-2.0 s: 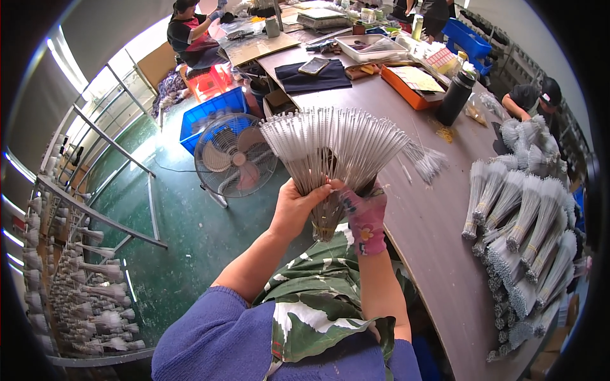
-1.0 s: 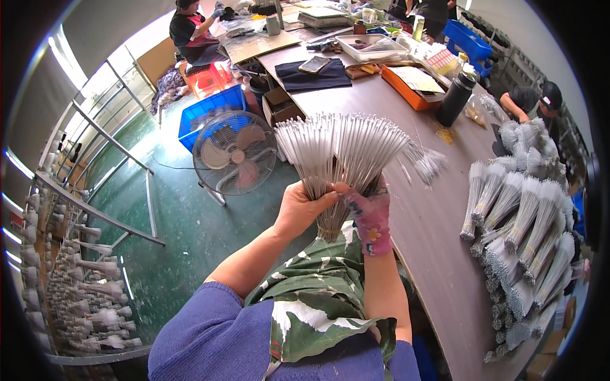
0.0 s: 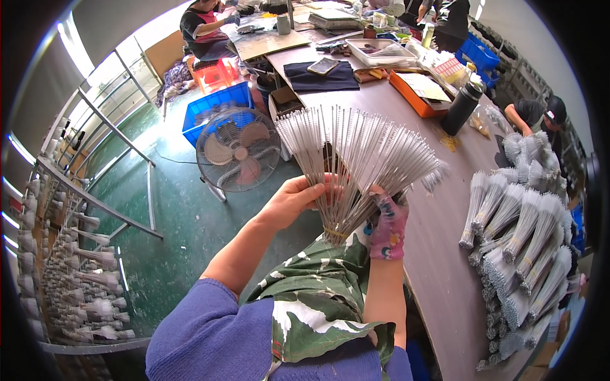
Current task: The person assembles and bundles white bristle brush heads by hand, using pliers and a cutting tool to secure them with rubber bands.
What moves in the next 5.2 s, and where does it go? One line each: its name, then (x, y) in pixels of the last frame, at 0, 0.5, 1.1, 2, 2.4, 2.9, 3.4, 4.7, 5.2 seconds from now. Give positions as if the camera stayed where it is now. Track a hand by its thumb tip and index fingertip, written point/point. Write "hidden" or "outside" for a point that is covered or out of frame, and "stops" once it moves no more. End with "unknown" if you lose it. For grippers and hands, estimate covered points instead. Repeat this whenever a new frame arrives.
bundle of white bristle brushes: (349, 164) (348, 162) (346, 162) (350, 164) (352, 163) (374, 171) (420, 192) (431, 358) outside
small blue-handled snips: (400, 198) (398, 196) (400, 195) (405, 196) (407, 197) (422, 208) (442, 234) (412, 368) hidden
left hand: (321, 186)/(334, 178) (320, 188)/(329, 178) (325, 188)/(316, 176) (322, 188)/(328, 170) (319, 193)/(335, 168) (335, 196)/(355, 170) (392, 211)/(407, 198) (396, 356)/(424, 345) (387, 335)/(395, 333)
right hand: (374, 186)/(382, 176) (373, 187)/(380, 177) (378, 185)/(383, 177) (380, 185)/(390, 177) (383, 186)/(394, 177) (401, 194)/(411, 188) (424, 214)/(441, 210) (415, 361)/(424, 350) outside

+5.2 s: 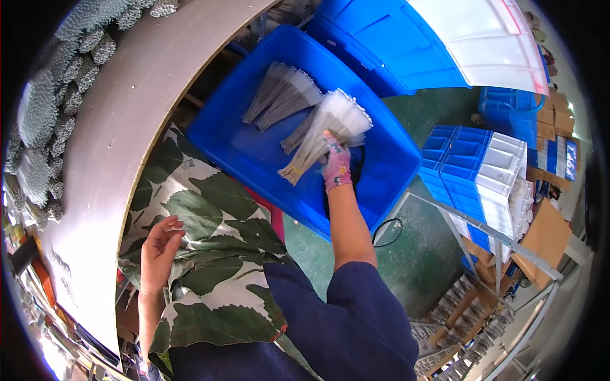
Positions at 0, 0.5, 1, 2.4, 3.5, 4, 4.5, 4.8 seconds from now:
bundle of white bristle brushes: (326, 133) (355, 152) (339, 161) stops
black pouch with cable: (347, 181) (347, 181) (339, 195) (373, 160) stops
left hand: (178, 238)/(176, 218) (170, 239)/(166, 223) (171, 248)/(167, 232) (175, 249)/(172, 234) (175, 263)/(171, 249) (166, 261)/(162, 249) (174, 250)/(173, 237) (170, 262)/(167, 251)
right hand: (326, 133)/(332, 132) (358, 154)/(364, 159) (333, 201)/(346, 201) (417, 169)/(418, 172) (345, 179)/(344, 182) (377, 167)/(370, 168) (386, 179)/(381, 174) (358, 170)/(357, 170)

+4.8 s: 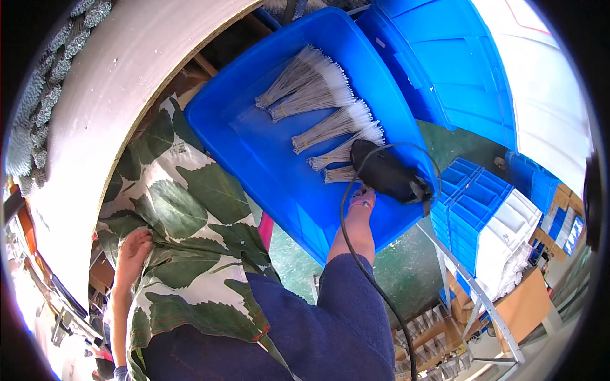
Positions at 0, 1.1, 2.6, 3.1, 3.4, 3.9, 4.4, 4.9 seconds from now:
bundle of white bristle brushes: (289, 76) (289, 76) (289, 76) (310, 77) (325, 97) (316, 101) stops
bundle of white bristle brushes: (314, 94) (314, 94) (314, 94) (335, 99) (350, 118) (343, 119) stops
black pouch with cable: (386, 172) (381, 168) (378, 183) stops
left hand: (148, 244)/(147, 230) (149, 243)/(146, 230) (151, 247)/(149, 235) (149, 255)/(146, 243) (150, 251)/(149, 240) (150, 243)/(148, 230) stops
right hand: (368, 184)/(367, 183) (363, 144)/(360, 142) (301, 152)/(300, 144) (286, 105)/(288, 90) (301, 131)/(303, 113) (323, 204)/(328, 206) (323, 187)/(321, 186) (303, 173)/(300, 173)

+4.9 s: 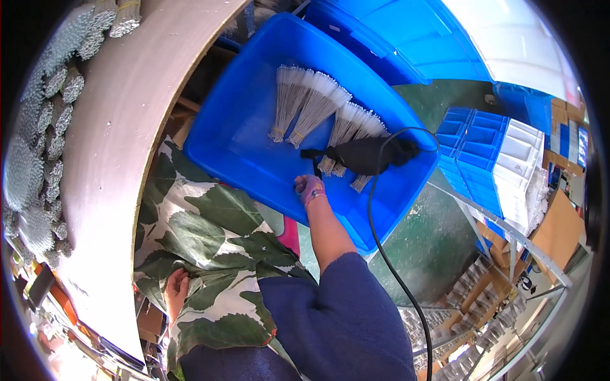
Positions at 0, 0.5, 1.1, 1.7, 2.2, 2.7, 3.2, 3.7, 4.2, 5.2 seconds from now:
bundle of white bristle brushes: hidden hidden hidden hidden hidden hidden hidden (114, 279) (137, 280) (156, 263)
small blue-handled snips: hidden hidden hidden (269, 154) (31, 268) hidden hidden hidden hidden (138, 268)
left hand: (185, 278)/(180, 268) (189, 282)/(184, 272) (194, 280)/(189, 272) (196, 282)/(191, 272) (189, 282)/(181, 270) (179, 283)/(177, 268) (178, 282)/(176, 267) (147, 300)/(149, 278) (159, 288)/(145, 262) (166, 261)/(162, 254)
right hand: (309, 172)/(306, 173) (297, 138)/(300, 123) (293, 111)/(292, 95) (256, 151)/(259, 159) (35, 277)/(29, 265) unknown

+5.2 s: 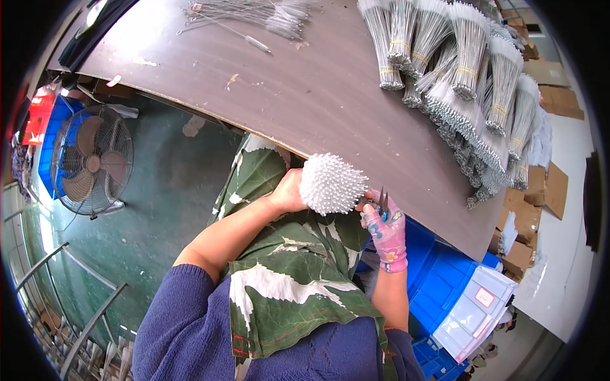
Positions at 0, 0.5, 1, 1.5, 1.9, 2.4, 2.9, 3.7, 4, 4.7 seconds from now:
bundle of white bristle brushes: (331, 185) (330, 182) (334, 186) (333, 193) (331, 193) (332, 196) (332, 196) (333, 197) (332, 195) (331, 191)
small blue-handled snips: (383, 205) (373, 216) (373, 213) (363, 221) (363, 219) (362, 219) (368, 219) (364, 219) (362, 219) (368, 210)
right hand: (365, 206)/(366, 193) (381, 206)/(359, 203) (379, 207)/(365, 214) (373, 211)/(357, 224) (371, 213)/(356, 225) (370, 214)/(356, 226) (377, 214)/(359, 229) (370, 210)/(354, 225) (370, 210)/(352, 225) (375, 213)/(374, 212)

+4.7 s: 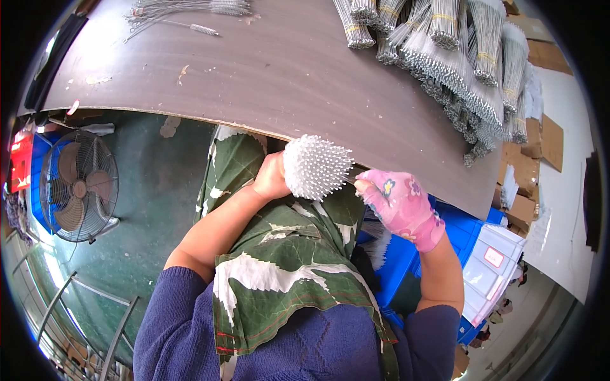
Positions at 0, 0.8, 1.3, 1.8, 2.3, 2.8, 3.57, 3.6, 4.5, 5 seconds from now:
bundle of white bristle brushes: (315, 168) (320, 167) (320, 168) (324, 168) (327, 168) (326, 170) (328, 163) stops
small blue-handled snips: (355, 185) (347, 195) (345, 196) (342, 198) (340, 201) (340, 201) (357, 169) (354, 167) (356, 159) (349, 153)
left hand: (308, 174)/(307, 160) (312, 177)/(310, 159) (312, 179)/(310, 156) (314, 176)/(308, 151) (313, 172)/(305, 156) (313, 172)/(304, 156) (329, 196)/(328, 169) (330, 197)/(328, 169) (320, 184)/(319, 162) (326, 186)/(325, 161)
right hand: (363, 187)/(363, 185) (349, 191)/(352, 208) (351, 193)/(348, 210) (349, 194)/(348, 209) (342, 200)/(349, 214) (339, 202)/(340, 214) (346, 179)/(344, 166) (346, 178)/(344, 166) (355, 168)/(349, 157) (348, 166)/(345, 150)

